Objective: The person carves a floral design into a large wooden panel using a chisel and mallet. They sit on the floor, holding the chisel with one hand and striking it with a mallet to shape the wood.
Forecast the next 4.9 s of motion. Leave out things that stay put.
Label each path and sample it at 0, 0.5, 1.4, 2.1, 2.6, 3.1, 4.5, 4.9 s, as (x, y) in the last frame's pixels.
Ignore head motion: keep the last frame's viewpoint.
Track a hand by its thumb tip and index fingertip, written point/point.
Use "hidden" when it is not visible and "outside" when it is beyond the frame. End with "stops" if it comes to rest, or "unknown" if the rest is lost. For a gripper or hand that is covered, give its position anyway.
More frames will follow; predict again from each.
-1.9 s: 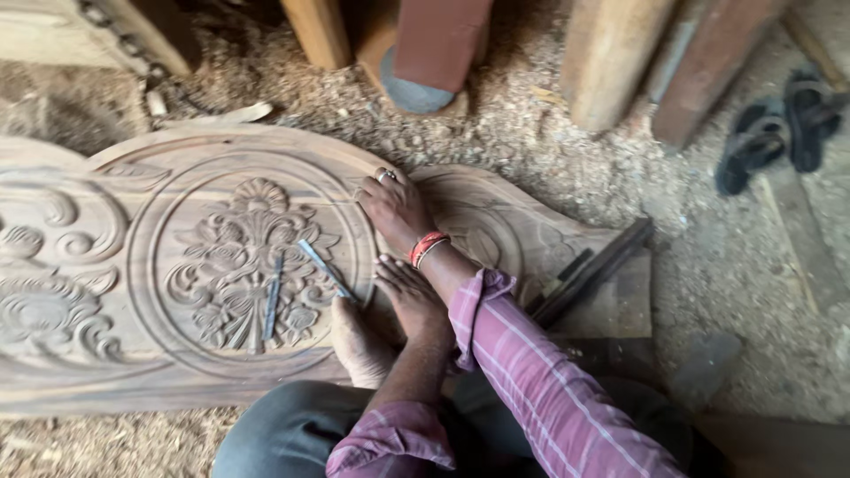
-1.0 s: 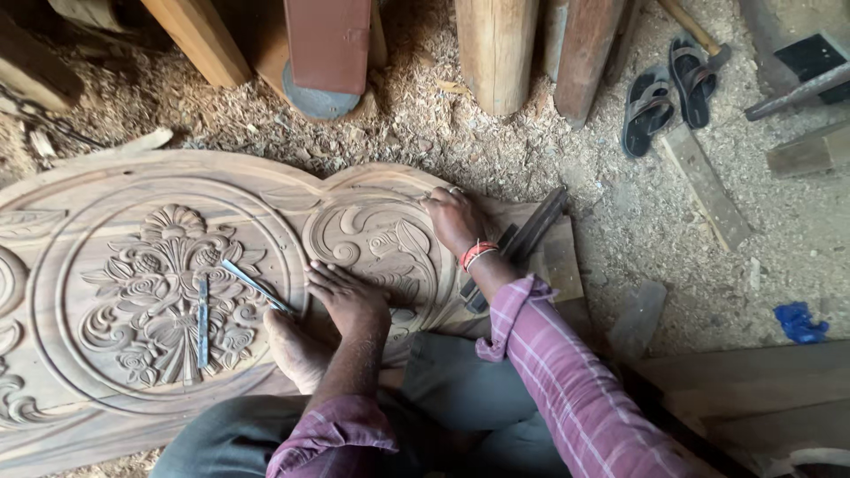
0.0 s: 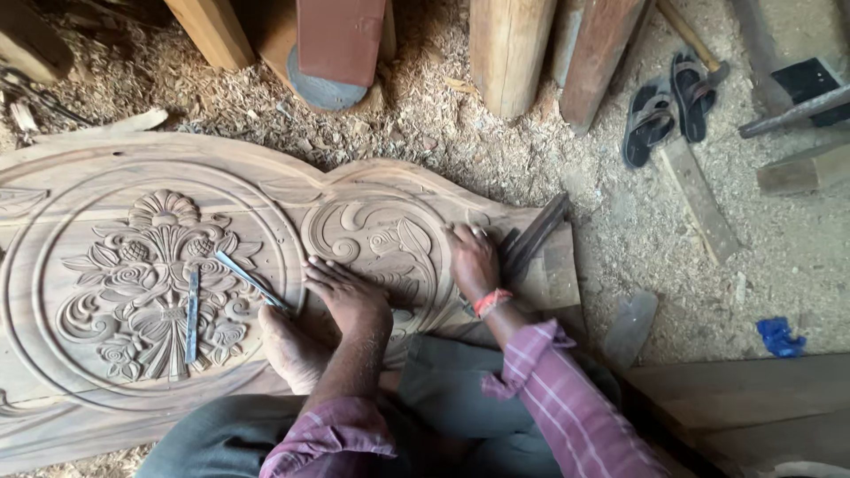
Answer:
small reddish sandpaper piece: (449, 231) (431, 205) (450, 277) (451, 253) (446, 246) (447, 247) (405, 205) (510, 260)
right hand: (459, 245)/(445, 224) (442, 218)/(424, 204) (462, 289)/(439, 282) (452, 267)/(448, 256) (458, 266)/(452, 257) (448, 260)/(448, 260) (405, 207)/(412, 207) (510, 252)/(510, 246)

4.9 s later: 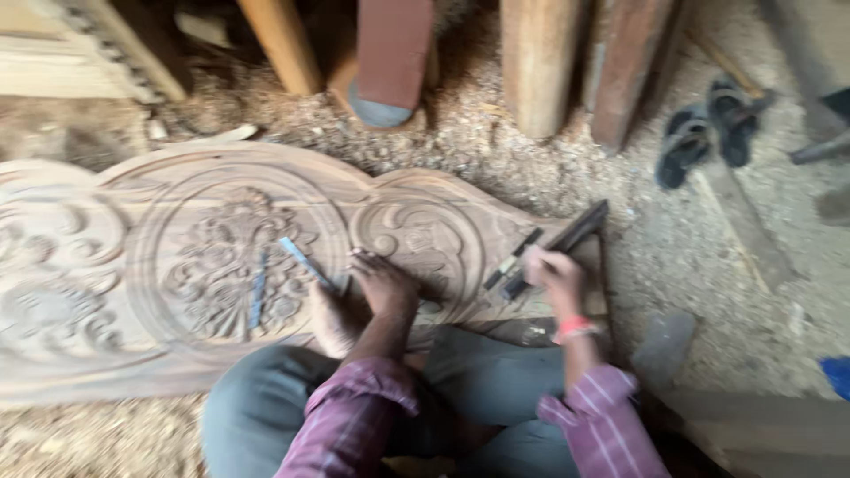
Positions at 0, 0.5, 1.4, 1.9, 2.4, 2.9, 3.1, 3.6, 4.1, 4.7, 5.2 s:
dark wooden bar mallet: (568, 239) (568, 239) (564, 243) (564, 243) (579, 252) (559, 238) (562, 238) (558, 239) stops
thin dark carving chisel: hidden (390, 288) (417, 270) (432, 260) (441, 249) (437, 245) (436, 246) (431, 248) (437, 254) (437, 243) (437, 233)
small reddish sandpaper piece: (534, 264) (510, 271) hidden hidden hidden hidden hidden hidden hidden hidden hidden
left hand: (411, 276)/(371, 251) (464, 260)/(442, 244) (423, 286)/(399, 283) (447, 275)/(433, 283) (452, 258)/(444, 255) (447, 257)/(439, 250) (436, 241)/(429, 237) (434, 248)/(415, 228) (437, 257)/(433, 248) (406, 267)/(403, 271) (436, 247)/(426, 250)
right hand: (533, 257)/(534, 253) (510, 272)/(512, 269) (524, 251)/(574, 235) (534, 248)/(565, 239) (553, 246)/(572, 243) (530, 253)/(545, 242) (525, 253)/(556, 238) (523, 265)/(552, 253) stops

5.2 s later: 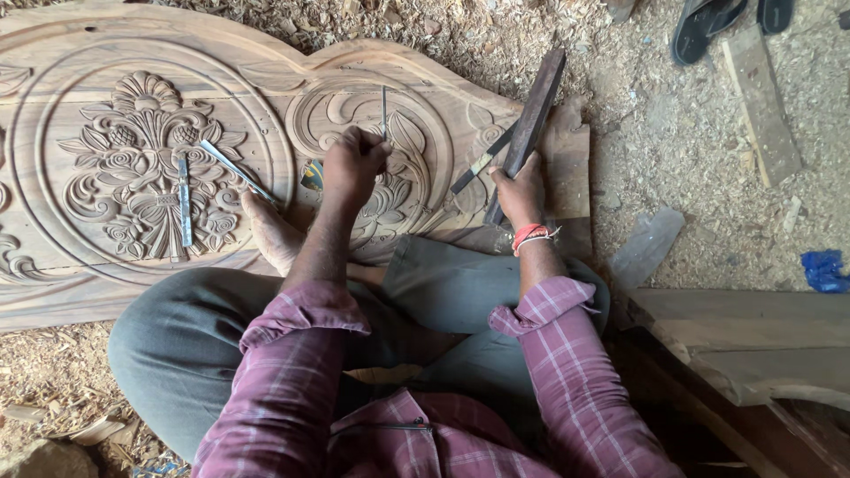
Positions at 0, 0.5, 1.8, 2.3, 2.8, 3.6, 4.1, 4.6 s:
dark wooden bar mallet: (529, 130) (531, 127) (529, 136) (391, 118) (503, 123) (513, 131) (502, 134) (479, 133)
thin dark carving chisel: (385, 126) (368, 140) (370, 143) (360, 142) (363, 136) (369, 143) stops
left hand: (388, 145)/(377, 148) (384, 134)/(378, 138) (384, 138)/(375, 141) (384, 138)/(374, 139) (375, 132)/(355, 125) (382, 140)/(366, 139) stops
right hand: (492, 168)/(525, 150) (493, 171)/(527, 151) (497, 170)/(530, 148) (449, 150)/(453, 104) (487, 181)/(495, 170) (492, 170)/(498, 165) (485, 173)/(493, 159) (472, 176)/(486, 158)

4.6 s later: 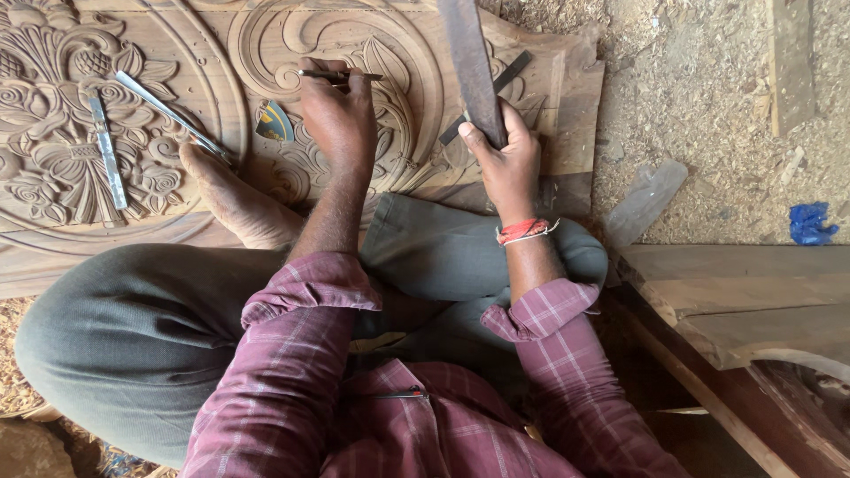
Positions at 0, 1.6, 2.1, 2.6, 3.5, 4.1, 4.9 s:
dark wooden bar mallet: (471, 69) (319, 7) (354, 4) (417, 32) (502, 70) (476, 71) (326, 38)
thin dark carving chisel: (340, 76) (337, 52) (347, 48) (364, 47) (332, 57) (329, 57) hidden
left hand: (355, 72)/(340, 69) (351, 63)/(335, 46) (351, 57)/(338, 32) (356, 50)/(349, 25) (345, 63)/(331, 53) (344, 61)/(331, 52) (353, 57)/(341, 65)
right hand: (462, 124)/(479, 101) (370, 43)/outside (392, 46)/outside unknown

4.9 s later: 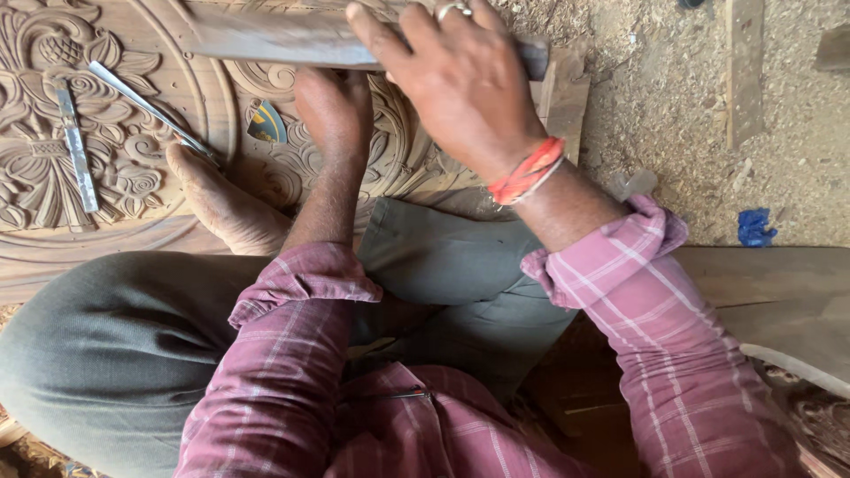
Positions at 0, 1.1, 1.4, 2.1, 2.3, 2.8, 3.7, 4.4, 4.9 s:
dark wooden bar mallet: (348, 44) (352, 18) (353, 12) (435, 7) (449, 13) (443, 32) (327, 21) (349, 2) (380, 5)
thin dark carving chisel: hidden (326, 34) (337, 38) (367, 2) (319, 14) (323, 43) hidden (339, 35) (349, 27)
left hand: (353, 58)/(340, 65) (344, 48)/(328, 31) (341, 46)/(331, 25) (387, 8)/(378, 7) (345, 11)/outside (336, 41)/(318, 31) (352, 48)/(327, 35) (345, 37)/(320, 8) (343, 24)/(339, 9)

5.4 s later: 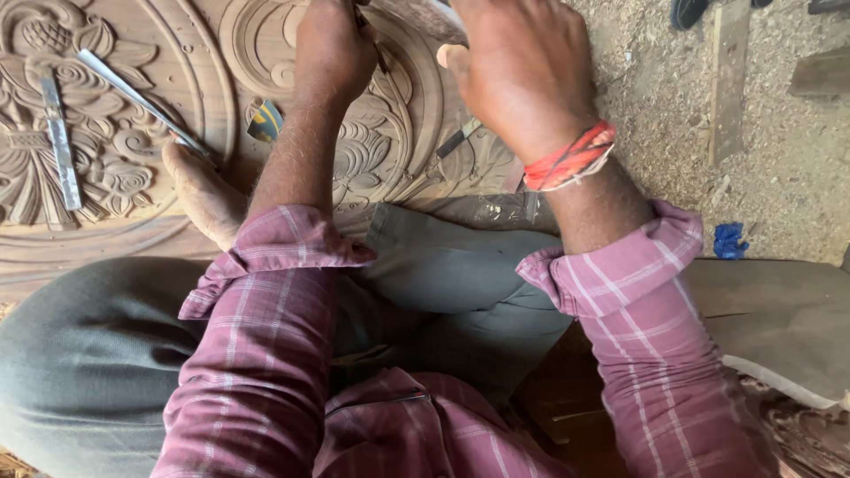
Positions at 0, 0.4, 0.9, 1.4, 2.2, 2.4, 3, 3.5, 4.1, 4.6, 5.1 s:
dark wooden bar mallet: (425, 19) (512, 80) (536, 129) (530, 134) (523, 135) (524, 134) (538, 121) (546, 81) (550, 69) (508, 49) (518, 45)
thin dark carving chisel: (367, 29) outside (343, 91) (371, 77) (421, 42) (426, 45) (430, 46) (439, 37) (438, 25) (425, 15) (417, 13)
left hand: (361, 27)/(356, 12) (391, 9)/outside (349, 91)/(339, 72) (377, 98)/(359, 83) (418, 54)/(412, 40) (422, 55)/(418, 40) (425, 57)/(420, 44) (425, 53)/(423, 40) (410, 44)/(422, 36) (400, 39)/(407, 28) (392, 36)/(400, 19)
right hand: (436, 43)/outside (505, 124)/(498, 112) (509, 135)/(506, 141) (510, 138)/(504, 143) (499, 145)/(494, 144) (500, 144)/(495, 143) (504, 142)/(508, 143) (518, 117)/(582, 75) (524, 99)/(565, 50) (507, 103)/(539, 39) (503, 70)/(534, 10)

